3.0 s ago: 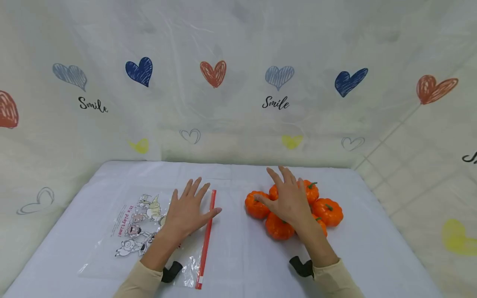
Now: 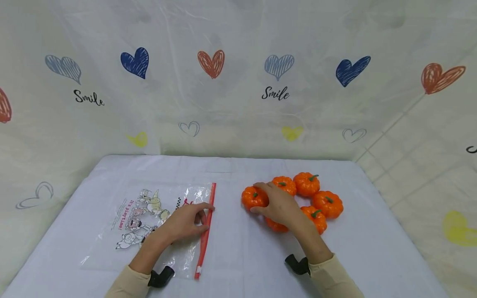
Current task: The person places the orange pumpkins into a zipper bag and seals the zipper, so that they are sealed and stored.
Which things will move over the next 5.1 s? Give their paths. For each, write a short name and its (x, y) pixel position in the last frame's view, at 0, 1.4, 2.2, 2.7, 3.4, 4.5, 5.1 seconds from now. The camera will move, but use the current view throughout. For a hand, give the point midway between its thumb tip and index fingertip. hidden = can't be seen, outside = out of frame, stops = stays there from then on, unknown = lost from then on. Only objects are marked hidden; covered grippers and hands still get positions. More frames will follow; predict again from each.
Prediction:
clear cartoon-print bag with red zipper: (156, 224) (164, 215) (166, 214) stops
small orange pumpkin: (254, 198) (242, 191) (230, 195) (227, 199) (227, 199) (225, 203) (226, 204)
left hand: (217, 220) (215, 206) stops
right hand: (258, 198) (250, 192) (238, 196) (235, 200) (235, 201) (234, 205) (232, 206)

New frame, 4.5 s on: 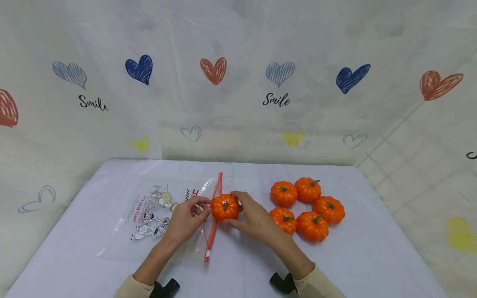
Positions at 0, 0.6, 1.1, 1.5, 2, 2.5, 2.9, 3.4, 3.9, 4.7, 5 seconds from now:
small orange pumpkin: (225, 208) (226, 208) (221, 210) (219, 214) (219, 215) (219, 215) (217, 214) (215, 213) (212, 214) (208, 212) (208, 211)
right hand: (234, 209) (232, 210) (229, 211) (228, 214) (227, 215) (231, 216) (228, 215) (226, 212) (225, 215) (220, 212) (219, 211)

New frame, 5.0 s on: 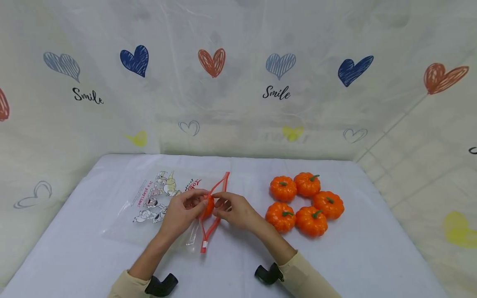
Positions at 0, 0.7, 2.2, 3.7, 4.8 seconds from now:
right hand: (218, 207) (231, 201) (265, 203) (288, 210) (295, 220)

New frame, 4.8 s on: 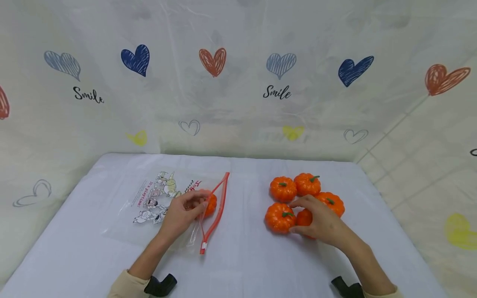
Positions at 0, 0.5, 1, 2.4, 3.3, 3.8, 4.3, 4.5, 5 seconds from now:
clear cartoon-print bag with red zipper: (168, 207) (169, 207) (169, 207) (169, 207) (170, 207) (169, 207) (176, 201) stops
small orange pumpkin: (280, 218) (279, 217) (276, 215) (260, 201) (243, 204) (239, 209) (234, 209) (233, 208) (228, 208)
right hand: (296, 220) (293, 220) (286, 215) (268, 203) (254, 207) (249, 211) (244, 210) (242, 209) (238, 209)

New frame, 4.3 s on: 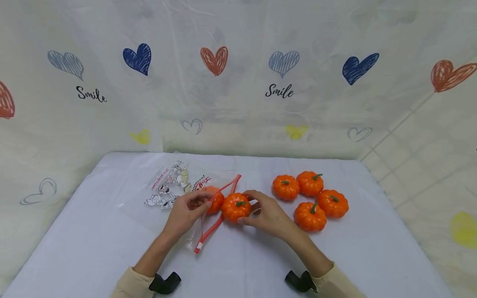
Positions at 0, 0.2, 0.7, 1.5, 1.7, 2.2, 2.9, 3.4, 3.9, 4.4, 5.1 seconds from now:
small orange pumpkin: (212, 199) (212, 199) (208, 195) (204, 193) (201, 191) (197, 190) (193, 189) (189, 187) (186, 185) stops
small orange pumpkin: (236, 208) (235, 207) (230, 207) (227, 202) (226, 199) (222, 199) (219, 198) (214, 196) (210, 192) stops
right hand: (246, 209) (244, 208) (240, 208) (240, 202) (239, 201) (238, 199) (233, 197) (229, 199) (227, 200) (231, 199) (243, 195)

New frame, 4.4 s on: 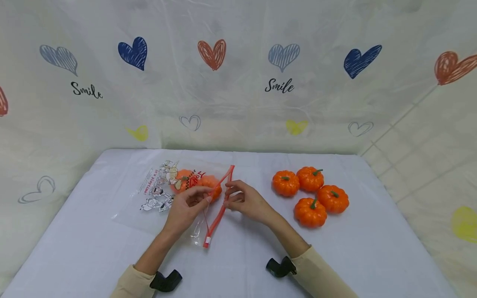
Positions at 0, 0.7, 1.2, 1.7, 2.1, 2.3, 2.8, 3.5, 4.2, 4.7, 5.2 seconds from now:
small orange pumpkin: (285, 183) (285, 183) (285, 183) (285, 183) (285, 183) (285, 183) (285, 183) (285, 183) (285, 184) (280, 186) (275, 189)
right hand: (231, 196) (243, 192) (251, 189) (260, 184) (269, 180) (272, 179) (283, 176) (290, 176) (291, 179) (286, 184) (280, 188)

